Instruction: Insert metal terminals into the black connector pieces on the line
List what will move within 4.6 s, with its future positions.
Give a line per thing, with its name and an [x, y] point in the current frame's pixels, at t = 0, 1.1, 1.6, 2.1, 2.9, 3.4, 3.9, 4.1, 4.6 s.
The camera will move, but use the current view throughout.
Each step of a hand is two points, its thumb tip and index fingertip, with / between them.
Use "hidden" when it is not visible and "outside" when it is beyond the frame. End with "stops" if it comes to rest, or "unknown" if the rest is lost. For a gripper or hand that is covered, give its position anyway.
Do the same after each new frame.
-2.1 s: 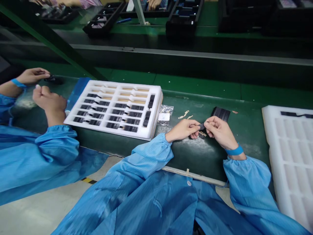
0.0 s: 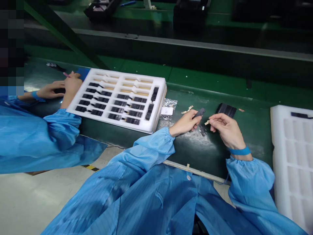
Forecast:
flat black connector piece: [199, 114] [197, 116] [187, 104] [195, 114] [190, 107] [189, 107] [199, 122] [199, 115] [204, 119]
small gold and black terminal strip: [207, 122] [202, 120] [207, 117] [203, 118] [198, 110] [196, 107] [205, 123] [211, 117] [204, 123]
left hand: [203, 117]/[200, 117] [203, 120]/[197, 123] [189, 108]/[188, 106] [202, 118]/[199, 118] [196, 110]/[195, 110] [195, 108]/[194, 107] [201, 122]/[201, 117] [203, 123]/[202, 114] [203, 123]/[203, 120]
right hand: [209, 120]/[210, 118] [203, 121]/[203, 121] [207, 119]/[208, 119] [207, 119]/[208, 117] [214, 117]/[213, 116] [204, 114]/[206, 118] [207, 120]/[207, 126] [209, 117]/[212, 118] [206, 120]/[208, 120]

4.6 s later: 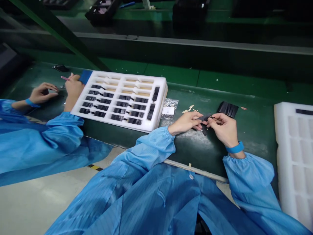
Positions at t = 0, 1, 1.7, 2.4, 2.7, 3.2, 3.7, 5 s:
right hand: [207, 119]/[210, 119] [208, 120]/[209, 119] [208, 120]/[209, 119] [208, 120]/[210, 120] [209, 120]/[211, 120] [216, 116]/[218, 113] [211, 118]/[211, 119] [213, 116]/[216, 113]

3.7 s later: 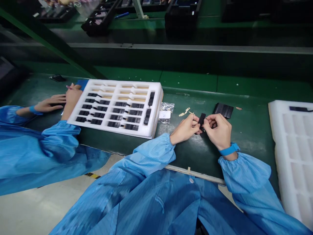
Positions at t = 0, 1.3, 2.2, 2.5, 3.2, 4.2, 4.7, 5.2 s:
left hand: [200, 126]/[199, 123] [199, 123]/[200, 121] [204, 121]/[202, 120] [204, 120]/[202, 120] [202, 122]/[203, 122] stops
right hand: [206, 120]/[206, 121] [209, 118]/[211, 115] [209, 117]/[212, 119] [209, 117]/[212, 118] [210, 119]/[211, 118] [213, 116]/[215, 118] [212, 116]/[215, 118] [215, 114]/[212, 111]

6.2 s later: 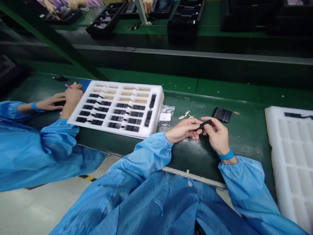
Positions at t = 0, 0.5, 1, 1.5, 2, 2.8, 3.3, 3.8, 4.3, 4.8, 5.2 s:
flat black connector piece: [205, 125] [203, 128] [209, 126] [208, 126] [208, 126] [207, 127] [205, 126] [217, 100] [226, 93] stops
flat black connector piece: hidden hidden hidden hidden hidden hidden hidden hidden [225, 119] [205, 125] [196, 116]
left hand: [202, 126]/[203, 126] [202, 128]/[204, 130] [202, 128]/[205, 129] [201, 128]/[206, 128] [201, 128]/[206, 128] [200, 127]/[205, 127] [202, 126]/[204, 127] [198, 118]/[201, 123] [198, 118]/[201, 124] [200, 119]/[202, 123] [195, 118]/[196, 116]
right hand: [203, 125]/[202, 119] [213, 123]/[204, 122] [212, 125]/[206, 119] [210, 126]/[205, 120] [211, 125]/[205, 120] [210, 125]/[205, 119] [212, 123]/[205, 119] [225, 114]/[222, 112] [223, 120]/[225, 119] [208, 126]/[208, 126] [201, 134]/[199, 129]

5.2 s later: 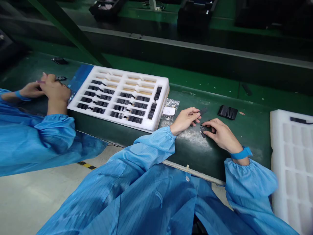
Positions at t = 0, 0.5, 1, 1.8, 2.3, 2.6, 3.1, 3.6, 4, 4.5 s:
flat black connector piece: [201, 112] [200, 114] [201, 122] [199, 115] [197, 116] [198, 116] [200, 120] [200, 122] [191, 109] [197, 118]
small gold and black terminal strip: [203, 130] [207, 128] [207, 126] [208, 122] [206, 122] [203, 123] [205, 123] [205, 126] [209, 119] [206, 123]
left hand: [200, 114]/[201, 113] [200, 116]/[200, 117] [206, 127]/[201, 128] [208, 122]/[205, 125] [204, 121]/[201, 122] [204, 120]/[202, 118] [201, 122]/[203, 121] [198, 125]/[202, 123] [191, 110]/[189, 111] [205, 122]/[201, 123]
right hand: [204, 131]/[202, 126] [210, 126]/[207, 126] [208, 124]/[206, 123] [213, 122]/[212, 123] [205, 125]/[205, 126] [203, 124]/[202, 125] [206, 122]/[204, 123] [205, 125]/[204, 126] [210, 121]/[208, 122] [209, 123]/[207, 123]

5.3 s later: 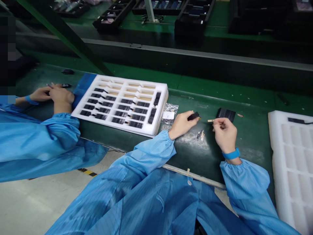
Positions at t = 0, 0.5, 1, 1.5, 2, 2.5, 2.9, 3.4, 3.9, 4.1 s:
flat black connector piece: [193, 116] [191, 114] [196, 119] [195, 118] [197, 121] [203, 121] [204, 123] stops
small gold and black terminal strip: [199, 118] [198, 116] [202, 126] [204, 120] [204, 123] [209, 123] [205, 126] hidden hidden hidden
left hand: [199, 119]/[197, 120] [197, 115]/[195, 116] [206, 130]/[203, 117] [202, 121]/[198, 122] [201, 125]/[197, 127] [200, 124]/[202, 123] [202, 126]/[205, 125] stops
right hand: [214, 121]/[213, 122] [199, 122]/[204, 125] [205, 128]/[202, 126] [209, 122]/[207, 120] [203, 126]/[205, 126] [208, 124]/[210, 125] [206, 126]/[208, 127] stops

